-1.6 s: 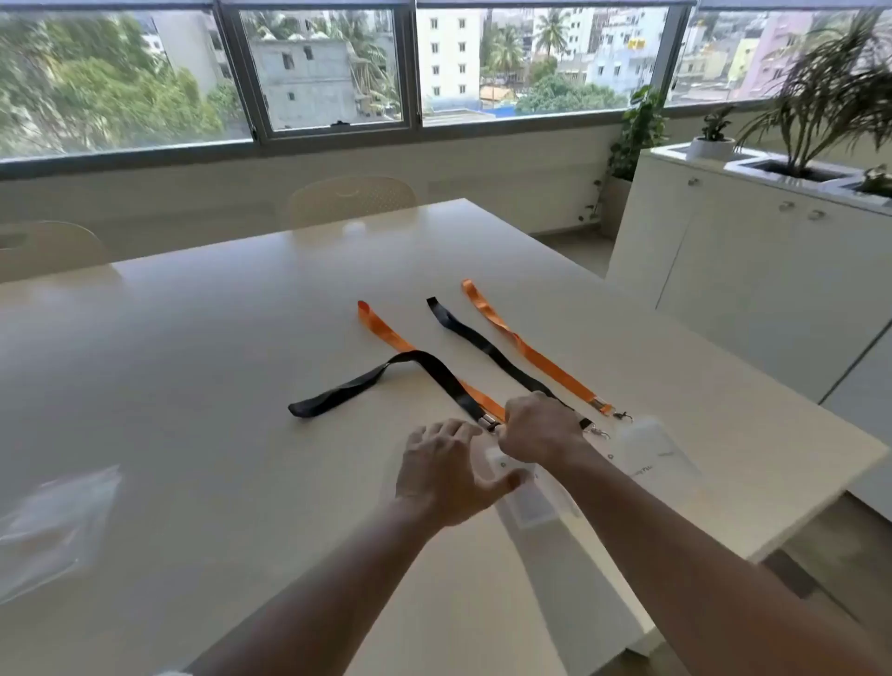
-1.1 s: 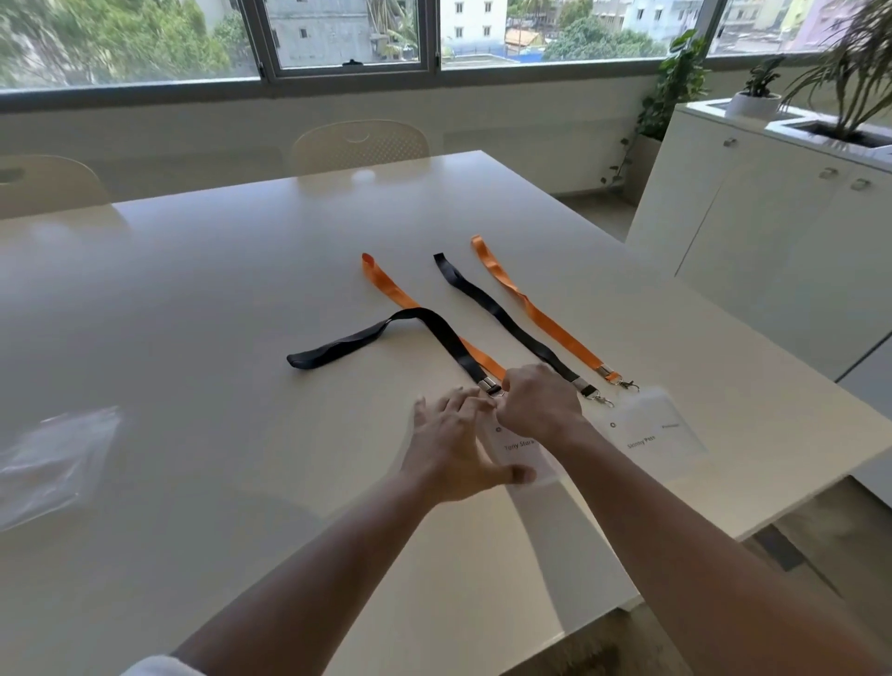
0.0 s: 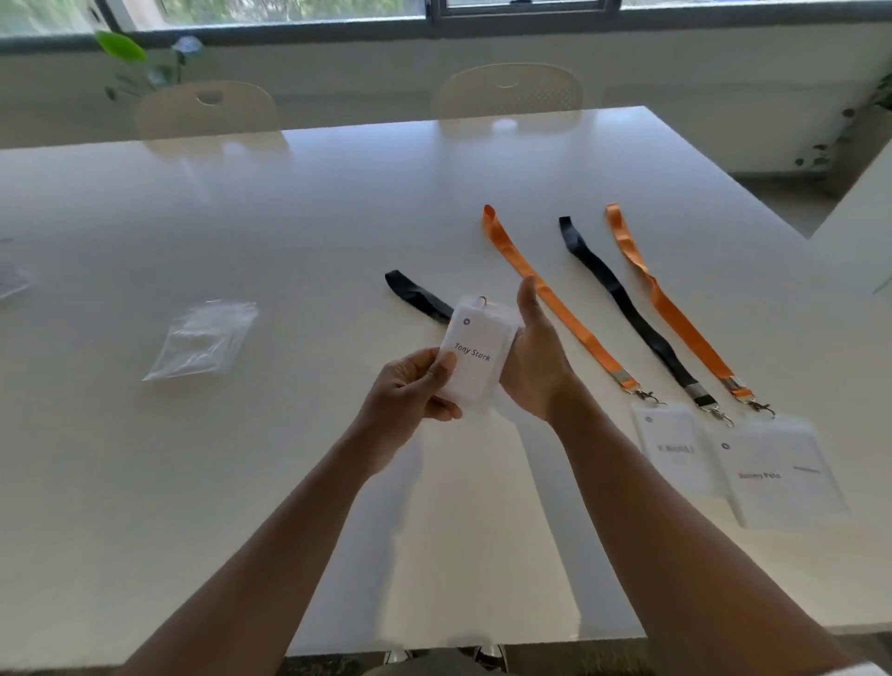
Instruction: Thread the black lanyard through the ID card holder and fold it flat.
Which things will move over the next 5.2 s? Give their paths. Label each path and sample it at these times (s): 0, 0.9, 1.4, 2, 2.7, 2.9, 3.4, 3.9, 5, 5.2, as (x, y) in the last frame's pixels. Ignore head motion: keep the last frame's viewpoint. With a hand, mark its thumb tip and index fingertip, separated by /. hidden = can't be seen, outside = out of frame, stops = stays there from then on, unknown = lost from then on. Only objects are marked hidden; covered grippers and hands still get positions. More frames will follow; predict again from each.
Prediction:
ID card holder with black lanyard: (475, 353) (346, 231) (389, 282) (406, 306) (381, 256) (379, 252) (364, 246) (365, 254) (469, 327) (475, 328)
left hand: (447, 355)/(466, 358) (332, 230)/(334, 235) (373, 286)/(369, 291) (381, 304)/(376, 315) (365, 259)/(376, 266) (365, 255)/(375, 265) (354, 259)/(368, 266) (352, 259)/(356, 272) (460, 327)/(447, 308) (462, 336)/(445, 302)
right hand: (527, 282)/(450, 317) (380, 323)/(367, 344) (433, 239)/(410, 245) (450, 250)/(434, 251) (402, 318)/(395, 299) (391, 320)/(387, 316) (392, 335)/(373, 335) (379, 325)/(374, 352) (463, 319)/(467, 311) (478, 325)/(470, 309)

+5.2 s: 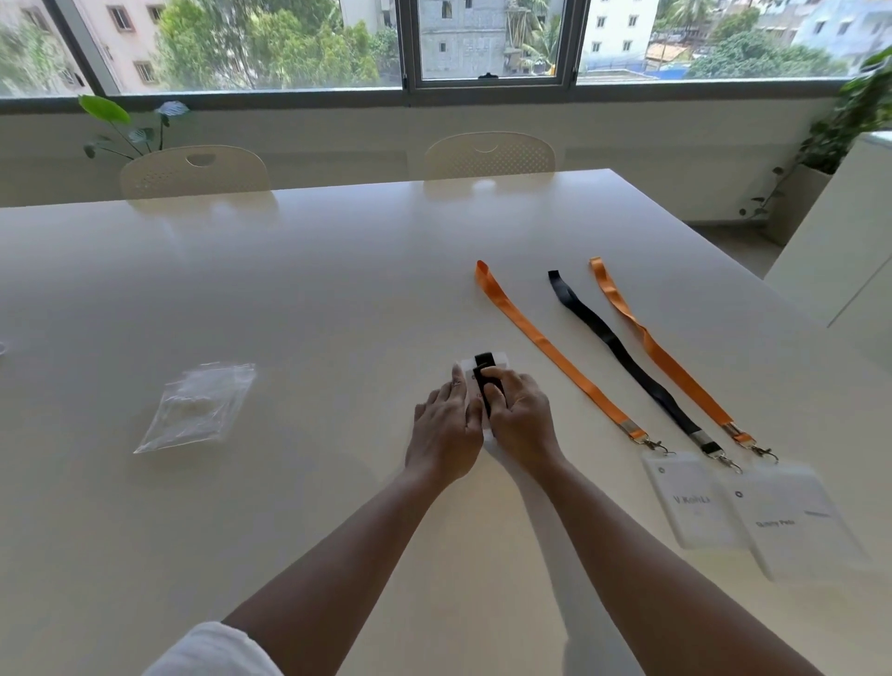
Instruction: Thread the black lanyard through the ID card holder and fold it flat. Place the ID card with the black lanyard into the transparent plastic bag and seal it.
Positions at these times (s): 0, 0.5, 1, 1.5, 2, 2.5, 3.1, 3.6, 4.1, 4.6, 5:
transparent plastic zip bag: (198, 406) (198, 406) (198, 406) (198, 406) (198, 406) (201, 400) (268, 386) (337, 383) (355, 396) stops
left hand: (475, 395)/(455, 360) (477, 398)/(467, 370) (446, 393)/(437, 364) (278, 403)/(280, 383) (168, 405)/(125, 413) (163, 411)/(148, 410) (228, 374)/(222, 363) (364, 406)/(364, 397) (373, 413)/(371, 407) (374, 414)/(375, 418) (388, 423)/(377, 423)
right hand: (490, 384)/(481, 368) (488, 392)/(486, 367) (475, 389)/(481, 379) (316, 400)/(321, 375) (195, 431)/(203, 400) (194, 433)/(208, 414) (278, 369)/(284, 369) (372, 401)/(367, 404) (394, 403)/(377, 407) (375, 407)/(374, 413) (393, 407)/(379, 419)

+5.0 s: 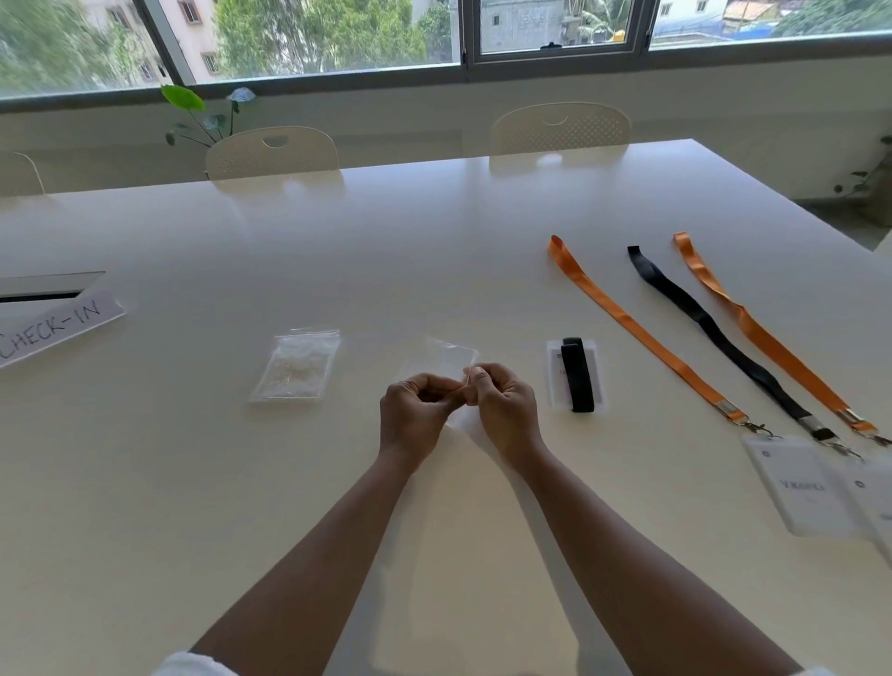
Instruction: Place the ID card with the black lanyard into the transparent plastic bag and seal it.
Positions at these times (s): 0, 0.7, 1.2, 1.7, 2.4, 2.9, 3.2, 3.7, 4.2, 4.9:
ID card holder with black lanyard: (576, 375) (576, 375) (576, 375) (576, 375) (547, 384) (539, 358) (516, 368) (504, 362) (488, 385) (508, 364)
transparent plastic zip bag: (442, 365) (433, 361) (463, 377) (467, 361) (480, 379) (481, 382) (482, 384) (477, 409) (483, 398) (503, 369)
left hand: (474, 389)/(462, 389) (455, 371)/(451, 378) (483, 419)/(476, 325) (494, 397)/(478, 324) (509, 415)/(489, 348) (509, 416)/(485, 352) (522, 411)/(490, 350) (483, 343)/(481, 356) (477, 317)/(482, 333) (470, 328)/(462, 330)
right hand: (478, 374)/(464, 384) (451, 388)/(454, 356) (463, 394)/(470, 340) (516, 329)/(509, 318) (558, 362)/(568, 364) (563, 336)/(575, 331) (540, 353)/(551, 343) (533, 339)/(537, 323) (504, 338)/(511, 341) (530, 320)/(535, 313)

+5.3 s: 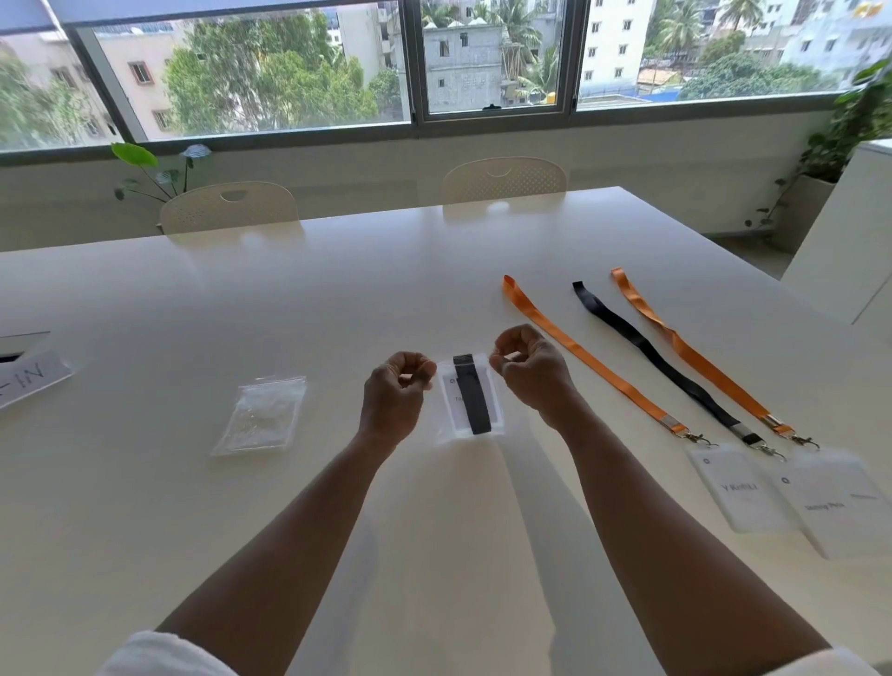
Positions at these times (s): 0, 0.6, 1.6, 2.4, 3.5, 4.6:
ID card holder with black lanyard: (471, 396) (472, 403) (480, 407) (473, 407) (465, 404) (344, 449)
transparent plastic zip bag: (468, 400) (469, 407) (475, 410) (469, 411) (462, 408) (344, 451)
left hand: (429, 366)/(431, 370) (446, 363)/(448, 364) (462, 368)/(463, 369) (457, 368)/(455, 370) (434, 364)/(432, 370) (302, 399)/(312, 413)
right hand: (494, 353)/(495, 344) (474, 367)/(483, 347) (479, 375)/(498, 353) (492, 375)/(494, 359) (483, 364)/(483, 366) (376, 409)/(375, 413)

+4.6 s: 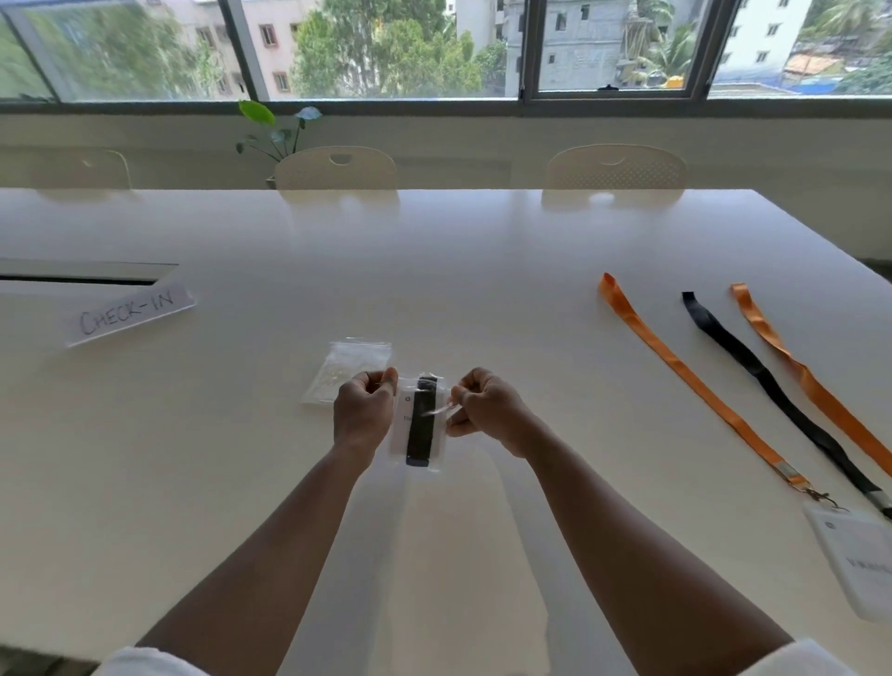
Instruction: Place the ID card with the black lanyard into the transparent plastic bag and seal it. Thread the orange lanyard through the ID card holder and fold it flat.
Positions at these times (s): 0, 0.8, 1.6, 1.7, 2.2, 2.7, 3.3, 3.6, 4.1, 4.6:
ID card holder with black lanyard: (421, 422) (313, 471) stops
ID card holder with orange lanyard: (857, 562) (857, 562) (857, 562) (857, 562) (857, 562) (716, 431) (650, 458) (591, 415) (565, 400) (529, 315)
transparent plastic zip bag: (420, 424) (308, 472) stops
left hand: (388, 366)/(394, 381) (279, 416)/(280, 430) (466, 384)/(468, 381) (492, 390)/(497, 387) (577, 422)/(569, 400) (586, 431)/(574, 395) (628, 442)/(590, 402) (580, 417)/(572, 418) (554, 381)/(548, 402) (501, 304)/(512, 309)
right hand: (457, 389)/(456, 393) (346, 437)/(358, 440) (496, 403)/(503, 412) (531, 404)/(537, 412) (698, 430)/(710, 422) (728, 446)/(735, 445) (624, 394)/(614, 396) (599, 361)/(623, 339) (622, 353)/(602, 328) (540, 387)/(533, 400)

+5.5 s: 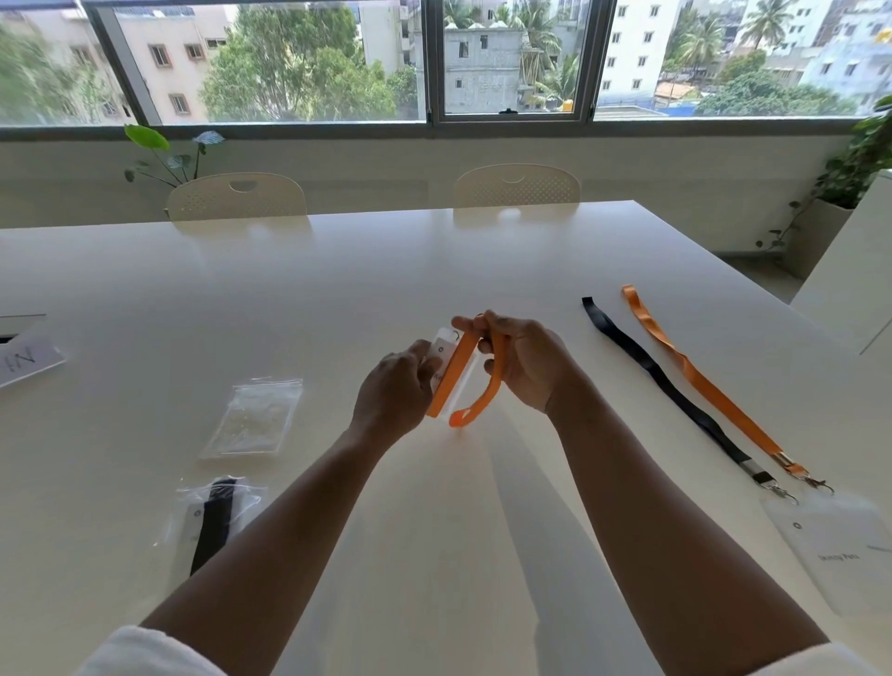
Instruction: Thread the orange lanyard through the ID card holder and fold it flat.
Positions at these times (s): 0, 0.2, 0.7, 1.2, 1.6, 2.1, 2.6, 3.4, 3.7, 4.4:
ID card holder with orange lanyard: (452, 372) (454, 386) (449, 342) (411, 322) (406, 331) (443, 367) (484, 391) (592, 427) (599, 436) (595, 436)
left hand: (434, 354)/(431, 342) (438, 365)/(440, 364) (428, 330)/(445, 326) (384, 314)/(393, 305) (385, 322)/(387, 317) (421, 349)/(417, 342) (462, 367)/(466, 357) (566, 410)/(546, 382) (581, 430)/(556, 395) (567, 430)/(549, 396)
right hand: (485, 321)/(470, 331) (500, 307)/(479, 311) (468, 354)/(453, 354) (434, 398)/(425, 383) (431, 360)/(423, 372) (454, 339)/(454, 345) (477, 361)/(480, 361) (581, 394)/(584, 369) (588, 403)/(590, 382) (584, 394)/(591, 379)

